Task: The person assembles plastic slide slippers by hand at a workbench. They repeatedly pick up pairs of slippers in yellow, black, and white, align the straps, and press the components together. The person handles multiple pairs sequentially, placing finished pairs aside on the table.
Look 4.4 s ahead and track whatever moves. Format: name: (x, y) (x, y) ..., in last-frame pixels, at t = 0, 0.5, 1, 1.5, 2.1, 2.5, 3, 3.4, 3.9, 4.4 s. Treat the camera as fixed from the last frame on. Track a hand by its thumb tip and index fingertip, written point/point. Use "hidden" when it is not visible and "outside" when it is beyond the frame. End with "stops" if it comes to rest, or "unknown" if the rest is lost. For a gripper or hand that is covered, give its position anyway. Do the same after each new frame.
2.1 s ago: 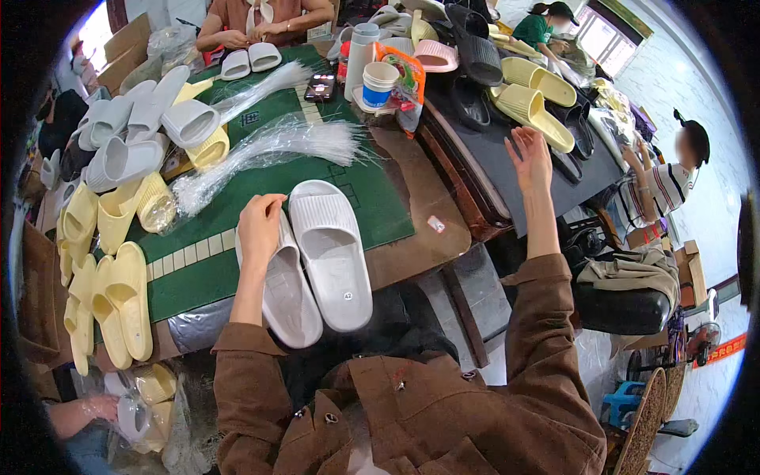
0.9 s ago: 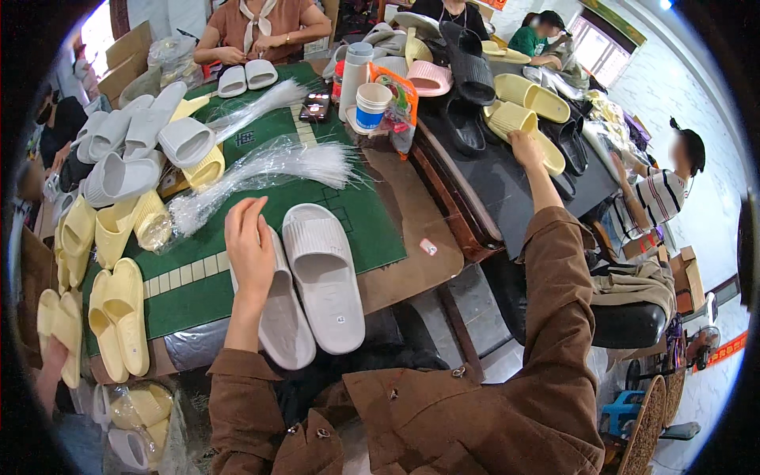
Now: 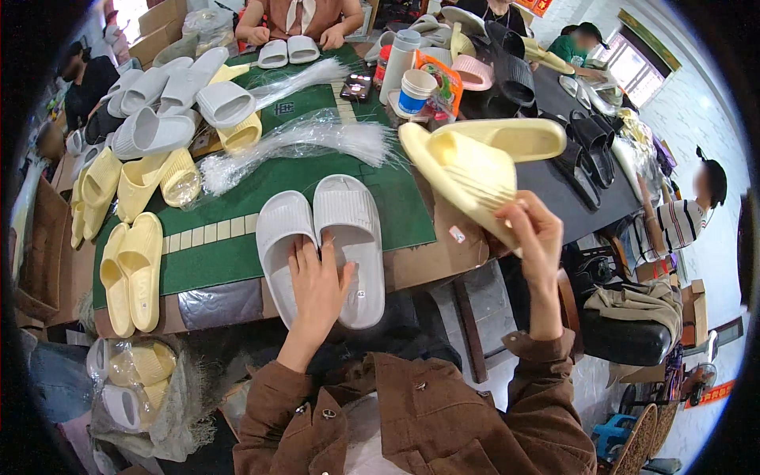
light grey slide slipper: (285, 249) (210, 279) (136, 291) (109, 273) (106, 281) stops
light grey slide slipper: (350, 249) (271, 273) (177, 271) (136, 263) (135, 272) stops
yellow slide slipper: (465, 180) (403, 208) (403, 219) (403, 219) (297, 263) (291, 263) (282, 260) stops
yellow slide slipper: (508, 139) (473, 202) (464, 198) (450, 194) (345, 247) (338, 245) (338, 245) (338, 245) (338, 245) (346, 244)
thin clear plastic tie: hidden hidden hidden hidden hidden (409, 237) (395, 275) (289, 291) (345, 352) hidden
left hand: (348, 267)/(328, 234) (249, 287)/(244, 260) (159, 283)/(156, 260) (121, 278)/(118, 262) (298, 241)/(289, 216) (292, 239)/(284, 217) (353, 302)/(356, 262) (255, 307)/(271, 308) (297, 277)/(296, 263) (328, 259)/(293, 231)
right hand: (509, 206)/(498, 214) (419, 232)/(419, 225) (486, 217)/(489, 185) (481, 189)/(480, 172) (374, 253)/(383, 233) (412, 208)/(395, 210) (483, 165)/(458, 150) (447, 218)/(436, 204) (358, 250)/(351, 239) (334, 238)/(338, 236)

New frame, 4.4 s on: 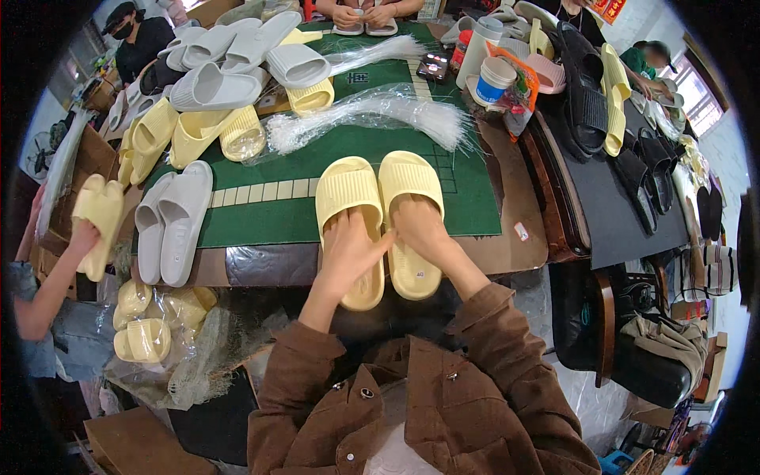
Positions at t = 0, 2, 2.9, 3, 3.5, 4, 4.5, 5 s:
thin clear plastic tie: hidden hidden (369, 169) (371, 162) (371, 149) (372, 152) stops
left hand: (390, 236)/(357, 202) (397, 219)/(377, 222) (396, 213)/(375, 215) (395, 214)/(373, 213) (364, 150)/(360, 149) (367, 151)/(367, 152) stops
right hand: (398, 215)/(401, 214) (402, 196)/(399, 194) (367, 158)/(366, 157) (372, 150)/(372, 148) (378, 141)/(373, 138) (376, 142)/(370, 140) stops

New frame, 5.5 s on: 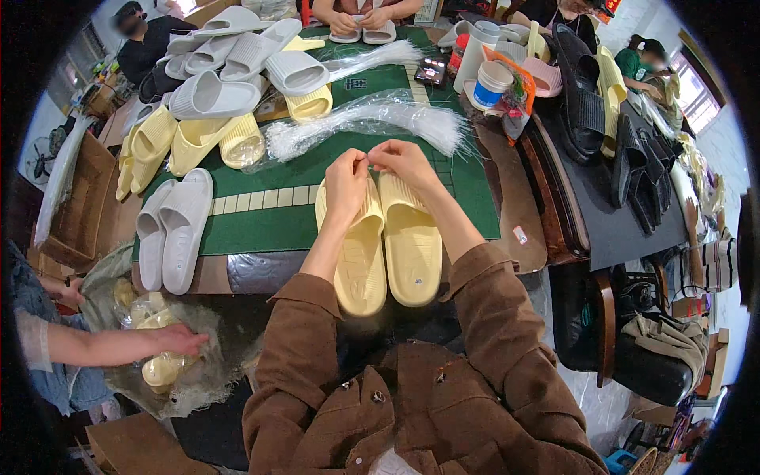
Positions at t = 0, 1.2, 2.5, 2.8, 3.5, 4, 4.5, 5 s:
yellow slide slipper: (357, 241) (357, 241) (353, 232) (251, 247) (150, 237) (141, 244) stops
yellow slide slipper: (411, 236) (411, 236) (416, 228) (310, 235) (181, 218) (170, 230) stops
black slide slipper: (582, 118) (582, 118) (582, 118) (585, 117) (567, 158) (413, 231) (388, 265) (395, 254)
black slide slipper: (575, 63) (575, 63) (575, 63) (575, 63) (562, 55) (343, 187) (378, 176) (414, 153)
left hand: (364, 160)/(364, 160) (358, 157)/(357, 157) (412, 256)/(400, 223) (288, 257)/(286, 232) (172, 235)/(166, 223) (364, 234)/(365, 202) (378, 205)/(373, 198) (416, 294)/(424, 244)
right hand: (371, 151)/(371, 152) (363, 154)/(361, 154) (596, 121)/(591, 111) (606, 120)/(599, 113) (594, 187)/(591, 173) (451, 255)/(437, 252) (398, 195)/(389, 142) (445, 137)/(445, 95)

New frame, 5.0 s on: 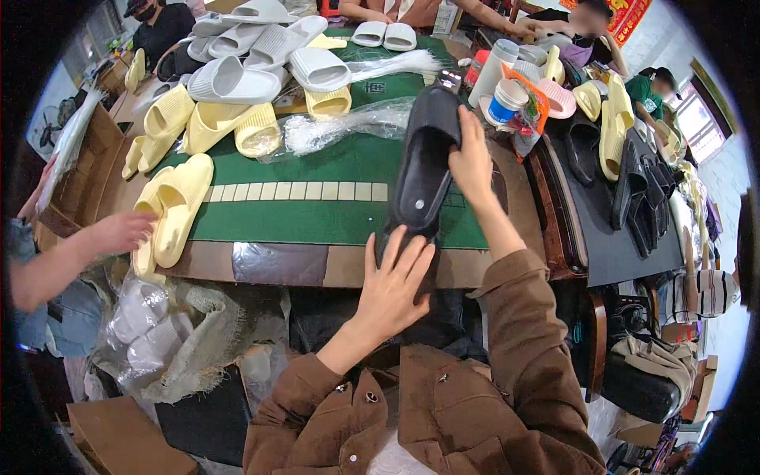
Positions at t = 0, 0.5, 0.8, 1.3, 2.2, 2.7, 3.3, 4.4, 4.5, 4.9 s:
black slide slipper: (404, 255) (369, 242) (362, 246) (369, 236) (371, 225) stops
black slide slipper: (427, 160) (430, 215) (424, 219) (426, 230) (428, 229) (428, 229) (427, 229) (428, 228) (427, 228) (423, 234)
thin clear plastic tie: hidden hidden hidden hidden (481, 292) (395, 311) hidden hidden hidden (403, 163)
left hand: (419, 297)/(433, 248) (360, 250)/(364, 237) (337, 246)/(341, 204) (351, 210)/(378, 184) (391, 297)/(397, 289) (382, 228)/(379, 213) (425, 228)/(390, 218) (411, 211)/(384, 194) (410, 216)/(385, 199) (416, 218)/(389, 205)
right hand: (459, 148)/(463, 107) (449, 190)/(424, 163) (445, 197)/(429, 167) (444, 213)/(452, 181) (588, 222)/(575, 194) (431, 230)/(425, 217) (407, 190)/(407, 209) (416, 193)/(406, 199) (405, 218)/(410, 211) (402, 158)/(419, 154)

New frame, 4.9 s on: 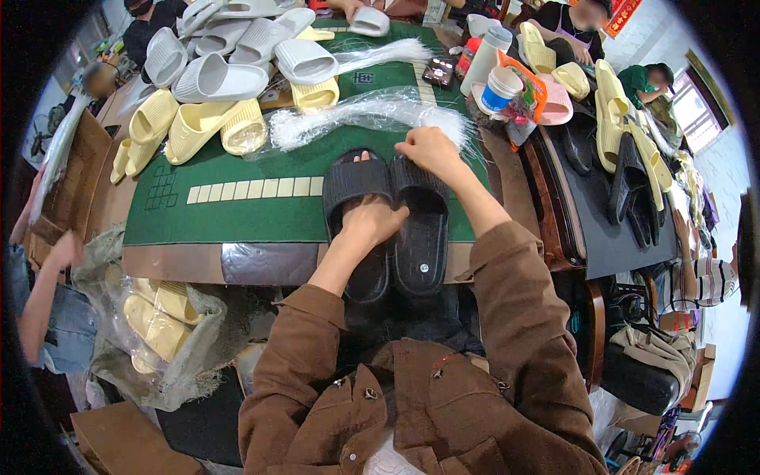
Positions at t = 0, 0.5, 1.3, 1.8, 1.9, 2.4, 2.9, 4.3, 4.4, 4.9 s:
thin clear plastic tie: (393, 154) (381, 148) (356, 154) (358, 155) (372, 144) (375, 135) (374, 147) (362, 149) (362, 149) hidden
left hand: (408, 211)/(380, 198) (406, 208)/(367, 211) (372, 186)/(370, 154) (363, 213)/(361, 201) (363, 213)/(361, 208) (372, 146)/(369, 130) (361, 142)/(362, 144) (363, 152)/(364, 152) (363, 153)/(364, 154) (361, 151)/(360, 148)
right hand: (392, 149)/(410, 145) (384, 146)/(395, 143) (367, 152)/(363, 144) (362, 151)/(361, 149) (373, 138)/(375, 136) (378, 137)/(378, 134) (386, 137)/(384, 127) (372, 149)/(370, 146) (373, 151)/(370, 147) (388, 147)/(385, 132)

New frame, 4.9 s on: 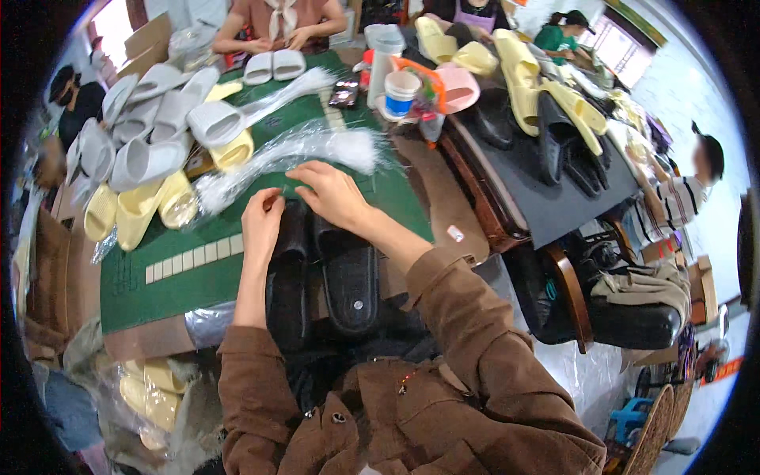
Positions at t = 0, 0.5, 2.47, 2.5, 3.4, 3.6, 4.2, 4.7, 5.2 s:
black slide slipper: (289, 275) (280, 270) (109, 331) (109, 331) (109, 331) (109, 331) (109, 331) hidden hidden
black slide slipper: (348, 268) (349, 256) (131, 308) (131, 308) (131, 308) (131, 308) (131, 308) hidden hidden
black slide slipper: (555, 135) (558, 132) (516, 176) stops
yellow slide slipper: (577, 119) (577, 119) (625, 73) (621, 72) (308, 216) (264, 232) (258, 276) (283, 272) hidden
yellow slide slipper: (587, 109) (587, 109) (558, 54) (543, 50) (386, 257) (348, 256) (352, 256) (338, 257) (338, 257)
left hand: (281, 197)/(280, 194) (354, 301)/(347, 265) (208, 290)/(212, 274) (220, 285)/(224, 267) (248, 244)/(286, 225) (237, 249)/(238, 231) (239, 274)/(230, 237) (267, 276)/(246, 241) unknown
right hand: (301, 187)/(295, 174) (534, 154)/(557, 138) (620, 59)/(622, 32) (631, 57)/(630, 28) (303, 288)/(283, 239) (279, 289)/(252, 265) (370, 234)/(345, 205) (391, 184)/(387, 177) (390, 171)/(394, 170)

